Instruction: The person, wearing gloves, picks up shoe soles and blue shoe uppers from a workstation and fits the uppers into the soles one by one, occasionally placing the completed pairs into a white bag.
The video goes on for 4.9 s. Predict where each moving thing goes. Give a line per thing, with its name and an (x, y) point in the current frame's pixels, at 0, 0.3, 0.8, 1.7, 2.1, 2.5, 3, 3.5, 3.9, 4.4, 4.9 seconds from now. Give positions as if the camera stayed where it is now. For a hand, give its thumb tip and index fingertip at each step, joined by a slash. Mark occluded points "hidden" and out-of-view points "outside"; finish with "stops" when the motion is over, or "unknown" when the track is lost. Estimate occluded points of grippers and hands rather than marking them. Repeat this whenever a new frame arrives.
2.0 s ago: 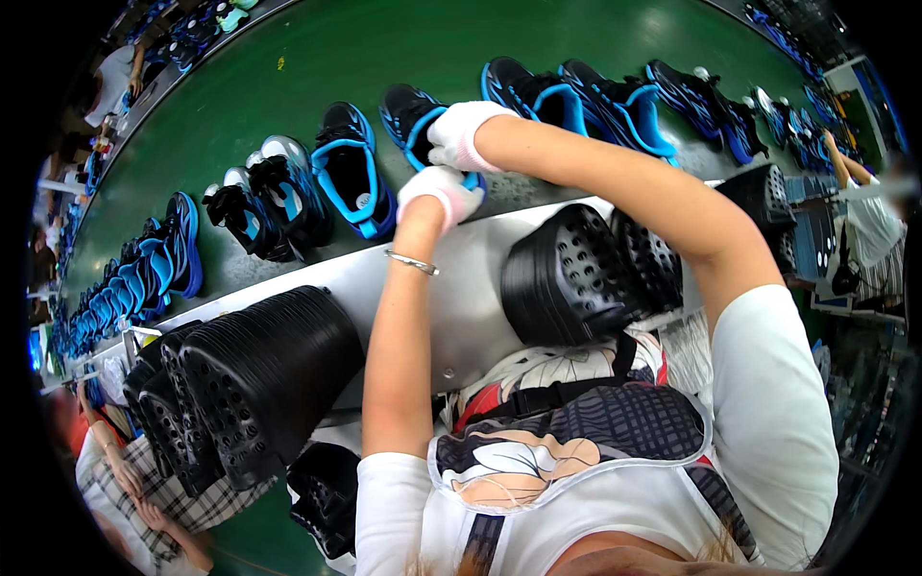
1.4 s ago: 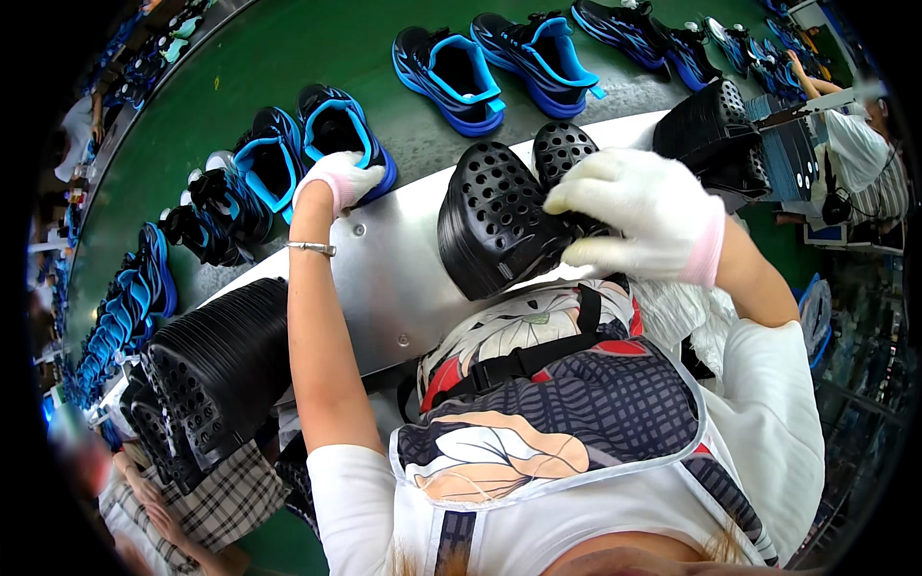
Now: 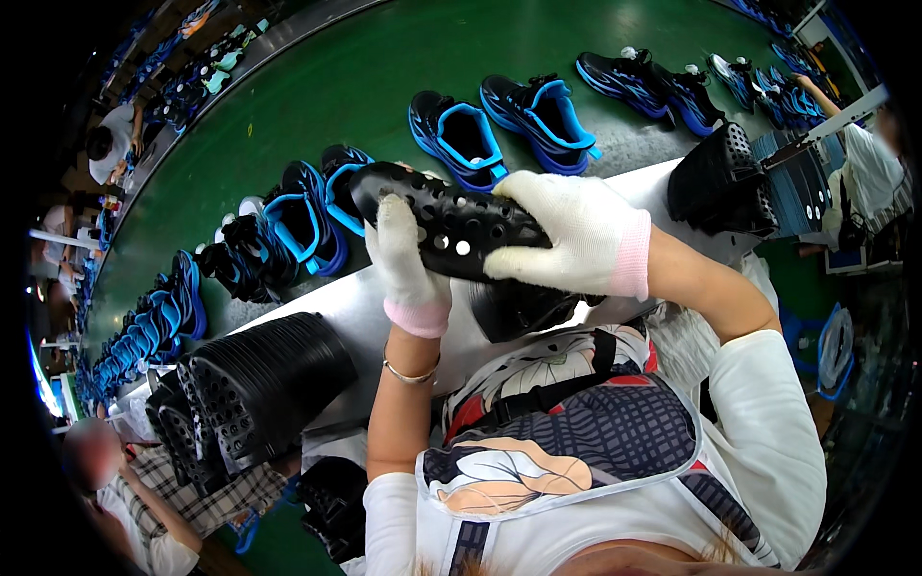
black sneaker with light blue lining: (455, 138) (455, 138) (440, 138) (436, 140) (440, 141) (417, 138) (438, 160) (421, 160) stops
black sneaker with light blue lining: (537, 122) (537, 122) (537, 122) (537, 122) (537, 122) (537, 122) (537, 122) (537, 122) (537, 122) (537, 122) (504, 132)
black perforated plastic shoe insert: (449, 223) (475, 177) (460, 137) hidden hidden hidden hidden hidden hidden hidden hidden
black perforated plastic shoe insert: (595, 239) (595, 239) (595, 239) (595, 239) (595, 239) (595, 239) (623, 228) (633, 204) (529, 182) (534, 141) (540, 138)
left hand: (378, 201)/(402, 170) (441, 171)/(457, 169) (493, 195)/(479, 170) (500, 191)/(483, 189) (486, 176)/(465, 192) (450, 145)/(435, 174) (458, 198)/(439, 170) (531, 171)/(522, 140) (498, 142)/(535, 124) (536, 129)/(525, 112) (553, 186)/(544, 165)
right hand: (494, 257)/(514, 209) (508, 199)/(540, 176) (477, 144)/(497, 132) (439, 143)/(457, 142) (469, 150)/(486, 148) (639, 252)/(636, 221) (638, 285)/(638, 243) (667, 260)/(675, 208) (598, 225)/(595, 167) (577, 167)/(592, 154) (561, 129)/(583, 127)

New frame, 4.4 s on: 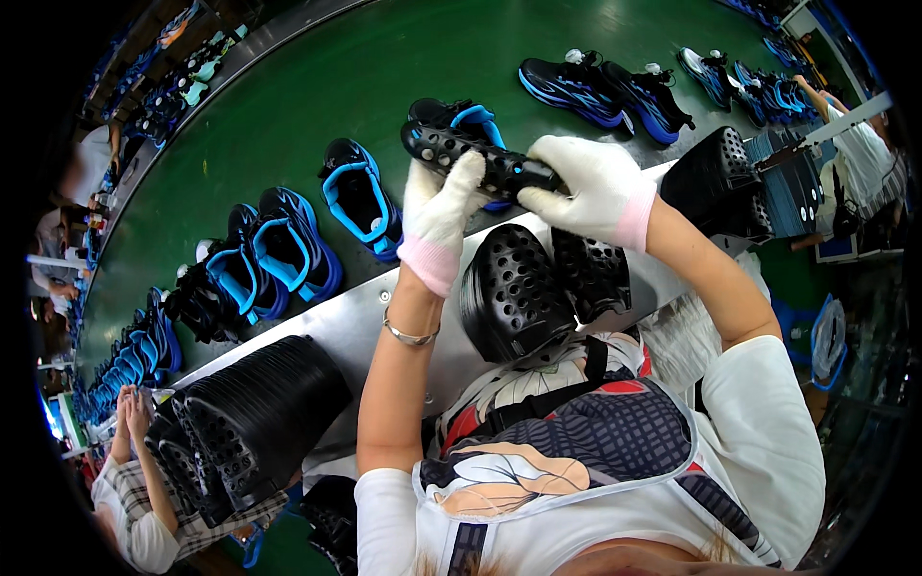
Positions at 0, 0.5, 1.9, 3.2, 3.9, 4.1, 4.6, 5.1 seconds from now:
black sneaker with light blue lining: (461, 132) (457, 148) (398, 175) (391, 184) (362, 186) stops
small black sneaker with purple-blue sole: (572, 91) (572, 91) (572, 91) (572, 91) (572, 91) (572, 91) (476, 159) (466, 151)
small black sneaker with purple-blue sole: (647, 101) (647, 101) (636, 106) (542, 133) (526, 134) stops
black perforated plastic shoe insert: (480, 163) (494, 149) hidden hidden hidden hidden hidden hidden
black perforated plastic shoe insert: hidden hidden (741, 163) (741, 163) (726, 171) (722, 166) (727, 171) (571, 151)
left hand: (476, 154)/(467, 131) (509, 205)/(501, 180) (447, 207)/(422, 216) (432, 214)/(414, 223) (450, 184)/(433, 159) (494, 182)/(484, 159) (481, 193)/(470, 175) (484, 112)/(525, 118)
right hand: (524, 195)/(545, 175) (514, 142)/(542, 134) (658, 103)/(661, 102) (544, 133)/(551, 141) (746, 187)/(750, 166) (736, 189)/(739, 165) (739, 194)/(745, 171) (628, 187)/(614, 130)

